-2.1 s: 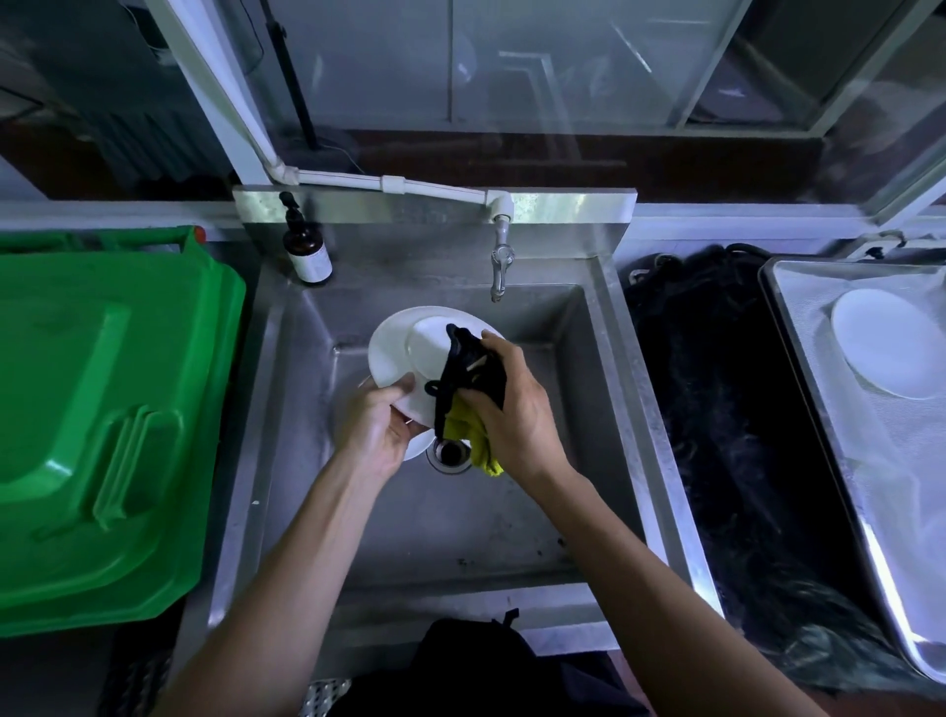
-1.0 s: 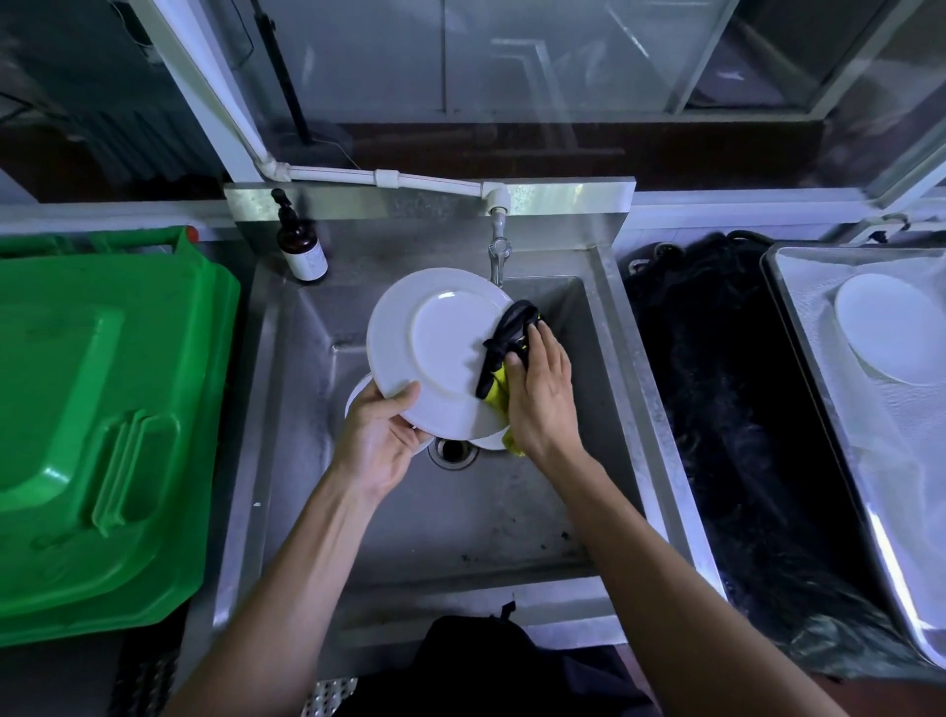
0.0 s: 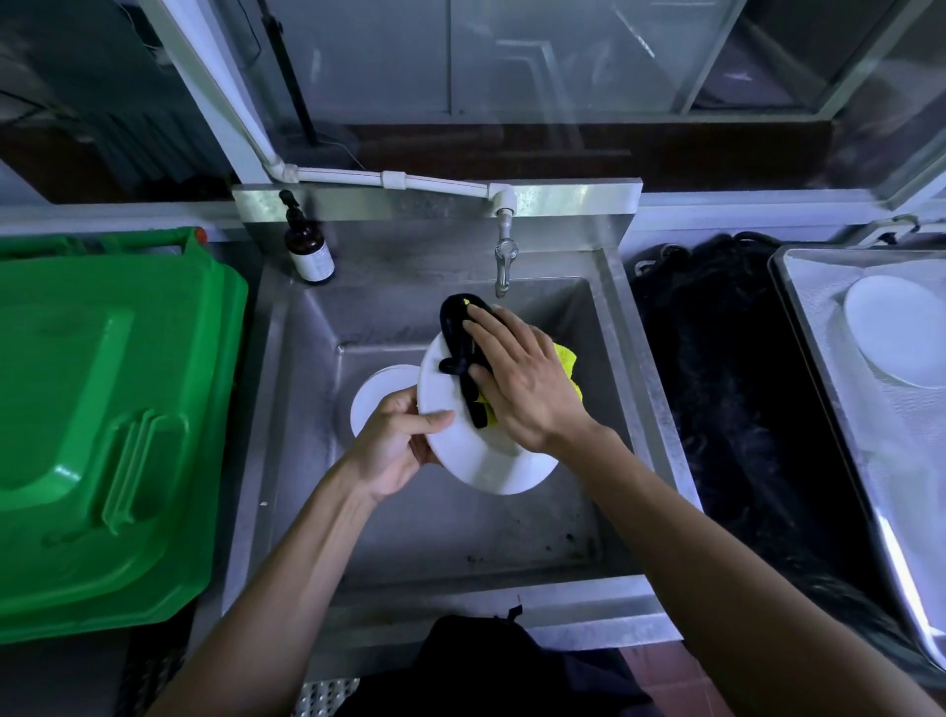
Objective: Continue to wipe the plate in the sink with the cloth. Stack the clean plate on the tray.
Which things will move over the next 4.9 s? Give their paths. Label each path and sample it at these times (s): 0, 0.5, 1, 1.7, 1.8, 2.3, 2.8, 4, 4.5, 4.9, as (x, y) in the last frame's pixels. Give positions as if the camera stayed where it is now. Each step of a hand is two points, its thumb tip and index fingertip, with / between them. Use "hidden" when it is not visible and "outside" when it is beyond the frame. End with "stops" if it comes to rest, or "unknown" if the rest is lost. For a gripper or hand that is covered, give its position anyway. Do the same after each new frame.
yellow and black cloth: (480, 359) (460, 375) (488, 344) (475, 380) (475, 387) (506, 405) (513, 370) (713, 394) (910, 417) outside
white round plate: (489, 409) (493, 420) (480, 396) (465, 382) (461, 377) (457, 372) (454, 383) (629, 342) (783, 304) (888, 331)
left hand: (454, 413)/(470, 391) (452, 426)/(467, 407) (453, 420)/(462, 390) (438, 407)/(448, 379) (439, 405)/(447, 377) (434, 413)/(445, 383) (413, 419)/(426, 389) (620, 356)/(616, 355) (790, 325)/(850, 313) (904, 354)/outside
right hand: (476, 365)/(474, 322) (455, 386)/(445, 345) (488, 340)/(491, 302) (469, 386)/(485, 345) (472, 394)/(490, 353) (512, 389)/(543, 364) (519, 358)/(539, 322) (719, 402)/(726, 361) (910, 415)/(931, 375) outside

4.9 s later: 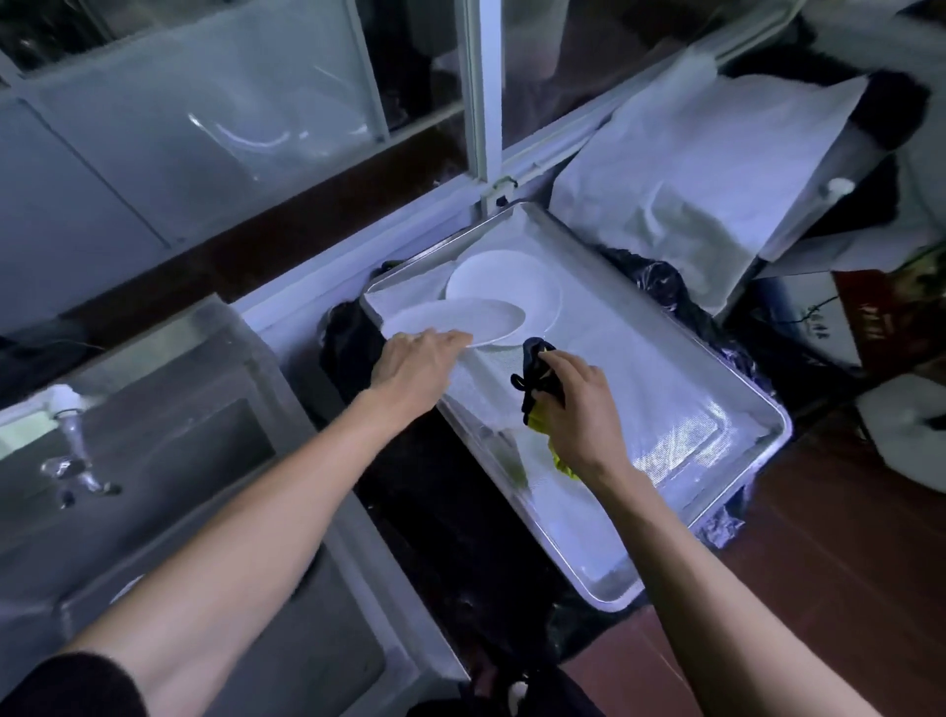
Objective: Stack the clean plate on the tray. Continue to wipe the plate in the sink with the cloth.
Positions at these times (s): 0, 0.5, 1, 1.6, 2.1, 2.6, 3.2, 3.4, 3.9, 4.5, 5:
yellow and black cloth: (541, 396) (567, 384) (575, 381) (574, 380) (563, 370) (407, 394) (185, 573) (187, 594) (235, 571) (257, 556) (263, 563)
white round plate: (454, 322) (497, 318) (501, 301) stops
left hand: (428, 362)/(463, 330) (478, 362)/(516, 323) (479, 357)/(518, 313) (486, 352)/(517, 315) (486, 355)/(495, 343) (350, 431)/(352, 410) (153, 613)/(159, 585) (150, 634)/(162, 606) (210, 607)/(214, 601) (247, 594)/(247, 603) (252, 600)/(248, 614)
right hand: (548, 398)/(542, 358) (570, 385)/(568, 349) (575, 380)/(574, 351) (575, 380)/(574, 354) (564, 366)/(564, 338) (405, 394)/(397, 360) (184, 568)/(177, 536) (186, 587)/(178, 559) (233, 564)/(226, 544) (254, 552)/(246, 532) (259, 559)/(253, 537)

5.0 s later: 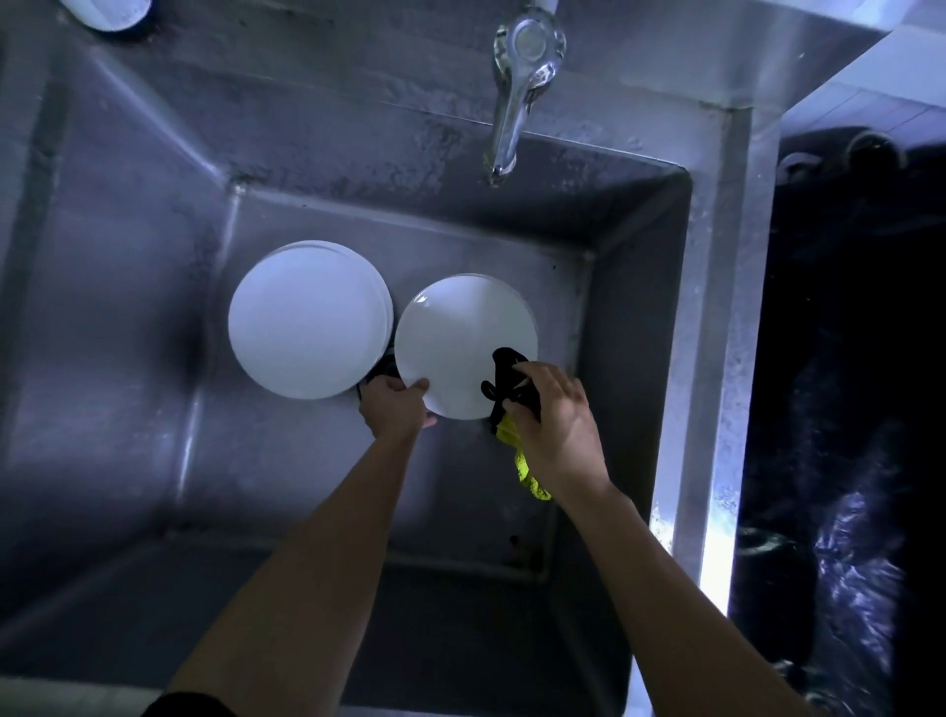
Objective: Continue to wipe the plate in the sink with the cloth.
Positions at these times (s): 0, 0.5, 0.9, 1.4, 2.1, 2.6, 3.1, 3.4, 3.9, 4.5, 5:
yellow and black cloth: (514, 411) (511, 429) (522, 455) (478, 456) (377, 587) (234, 597) (516, 361) (447, 466) (326, 576) (418, 402) (222, 479)
white round plate: (466, 346) (450, 368) (439, 384) (456, 421) (502, 474) (504, 579) (445, 502) (408, 456) (324, 412) (247, 423) (276, 467)
left hand: (428, 386)/(414, 396) (419, 412)/(412, 405) (410, 411)/(406, 375) (380, 472)/(392, 410) (290, 690)/(361, 503) outside/(298, 666) outside/(255, 564) (207, 697)/(245, 494) (110, 687)/(141, 510) outside/(15, 558) outside/(74, 508)
right hand: (514, 404)/(520, 365) (514, 420)/(519, 376) (524, 445)/(532, 397) (472, 462)/(476, 389) (409, 691)/(408, 494) (319, 670)/(227, 431) (536, 435)/(584, 230) (451, 526)/(499, 372) (332, 665)/(394, 488) (419, 465)/(461, 328) (230, 539)/(212, 358)

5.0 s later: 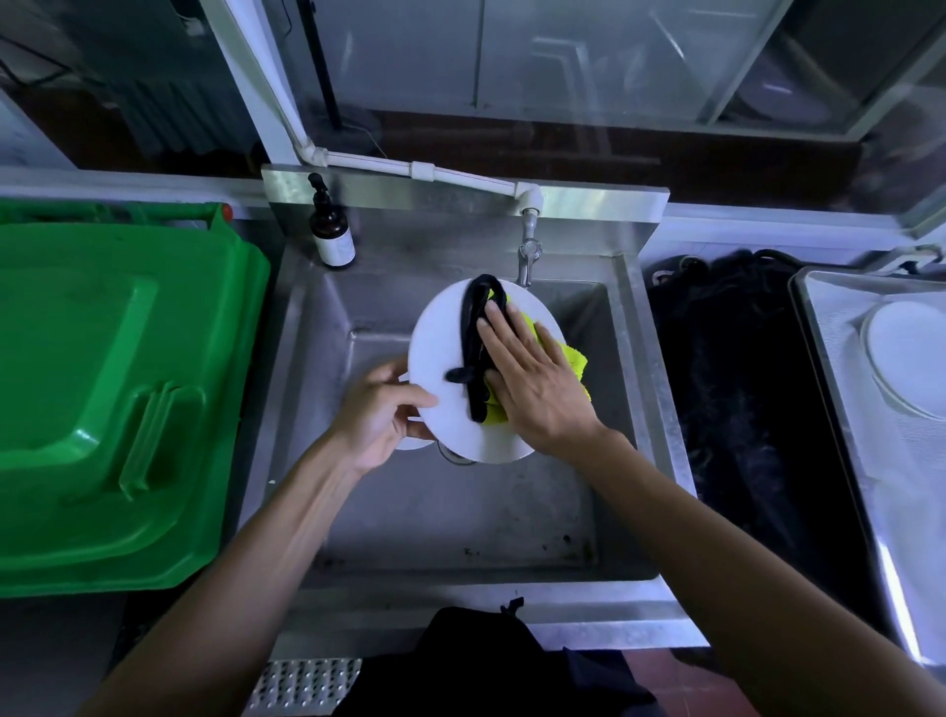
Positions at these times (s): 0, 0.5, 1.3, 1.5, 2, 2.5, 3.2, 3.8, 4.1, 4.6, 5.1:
yellow and black cloth: (491, 352) (461, 327) (492, 376) (511, 364) (534, 364) (532, 377) (571, 353) (554, 374) (549, 386) (485, 382) (490, 369)
white round plate: (488, 370) (491, 384) (478, 329) (480, 327) (473, 349) (464, 379) (510, 356) (501, 364) (482, 351) (469, 351) (479, 344)
left hand: (435, 405)/(448, 371) (433, 416)/(450, 380) (434, 390)/(439, 351) (438, 387)/(440, 351) (418, 394)/(431, 367) (405, 386)/(428, 366) (426, 356)/(438, 333) (472, 352)/(481, 352) (457, 351)/(458, 339) (452, 381)/(463, 358) (460, 373)/(468, 351)
right hand: (495, 367)/(488, 320) (465, 342)/(467, 291) (488, 393)/(514, 352) (509, 375)/(553, 342) (540, 349)/(551, 318) (535, 364)/(542, 339) (593, 373)/(587, 330) (578, 400)/(565, 356) (568, 401)/(560, 359) (487, 366)/(493, 324) (498, 381)/(509, 348)

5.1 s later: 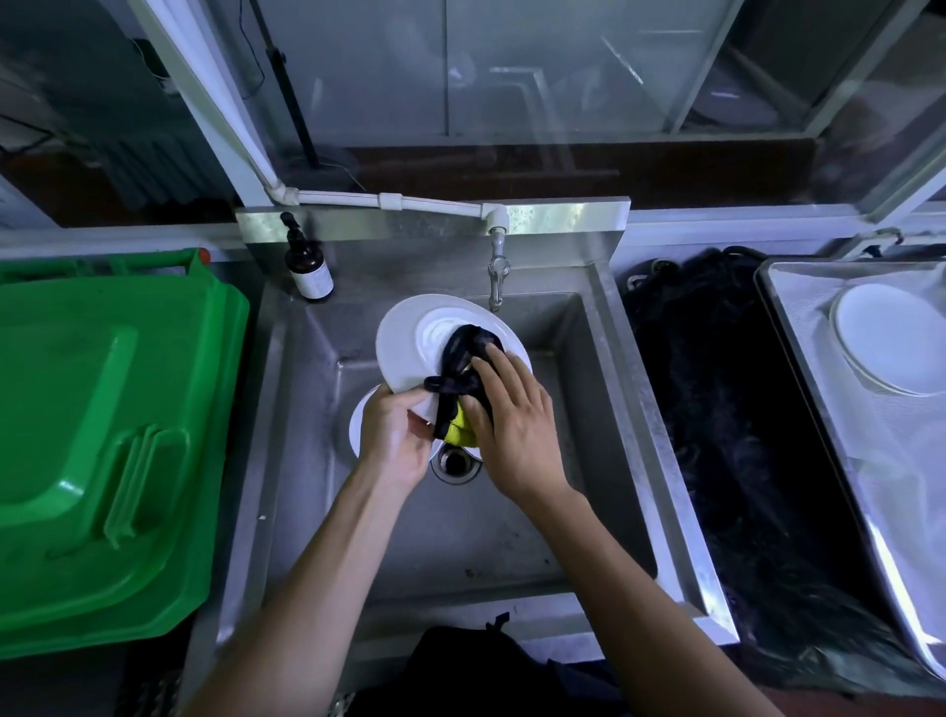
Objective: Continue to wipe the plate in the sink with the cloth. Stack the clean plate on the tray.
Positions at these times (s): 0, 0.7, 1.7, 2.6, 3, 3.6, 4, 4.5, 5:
yellow and black cloth: (463, 384) (512, 354) (449, 376) (488, 353) (478, 380) (509, 368) (513, 356) (541, 391) (668, 419)
white round plate: (451, 361) (459, 370) (480, 428) (472, 396) (458, 371) (464, 380) (471, 391) (486, 350) (621, 310)
left hand: (434, 391)/(442, 369) (434, 403)/(437, 373) (451, 439)/(461, 406) (457, 420)/(463, 395) (438, 406)/(449, 381) (435, 419)/(446, 390) (436, 425)/(447, 395) (459, 383)/(466, 354) (602, 327)/(616, 306)
right hand: (471, 395)/(480, 362) (529, 351)/(539, 322) (443, 381)/(434, 349) (493, 358)/(501, 322) (483, 394)/(499, 352) (520, 363)/(532, 328) (524, 351)/(533, 319) (554, 370)/(571, 347) (671, 403)/(682, 371)

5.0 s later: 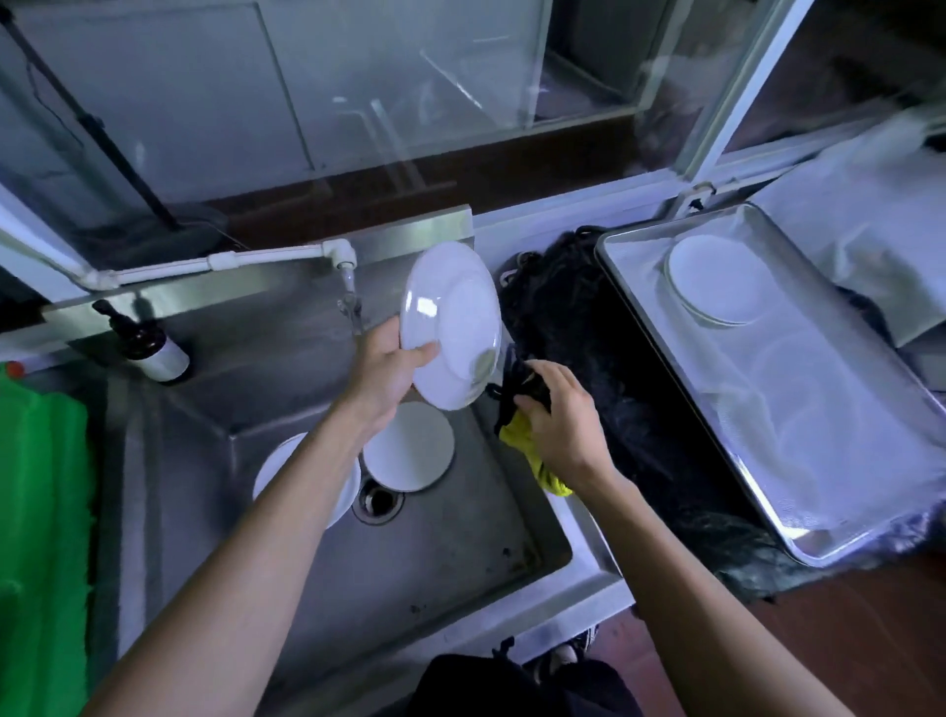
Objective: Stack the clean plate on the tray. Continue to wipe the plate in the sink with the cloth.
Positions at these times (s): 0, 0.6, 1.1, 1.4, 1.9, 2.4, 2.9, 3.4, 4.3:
yellow and black cloth: (523, 414) (748, 377) (802, 370) (812, 363) (805, 361) (804, 352) (749, 322) (547, 347) (411, 441)
white round plate: (451, 325) (669, 280) (737, 283) (739, 286) (726, 283) (720, 278) (720, 278) (720, 278) hidden
left hand: (436, 347)/(440, 324) (640, 304)/(696, 283) (714, 309)/(751, 295) (716, 317)/(751, 298) (688, 330)/(737, 301) (723, 325)/(725, 303) (687, 330)/(675, 318) (490, 388)/(487, 390) (377, 469)/(377, 460)
right hand: (521, 399)/(525, 365) (756, 372)/(756, 342) (809, 373)/(806, 345) (820, 365)/(817, 340) (809, 364)/(807, 341) (811, 357)/(810, 334) (759, 325)/(755, 301) (552, 348)/(544, 318) (412, 435)/(406, 415)

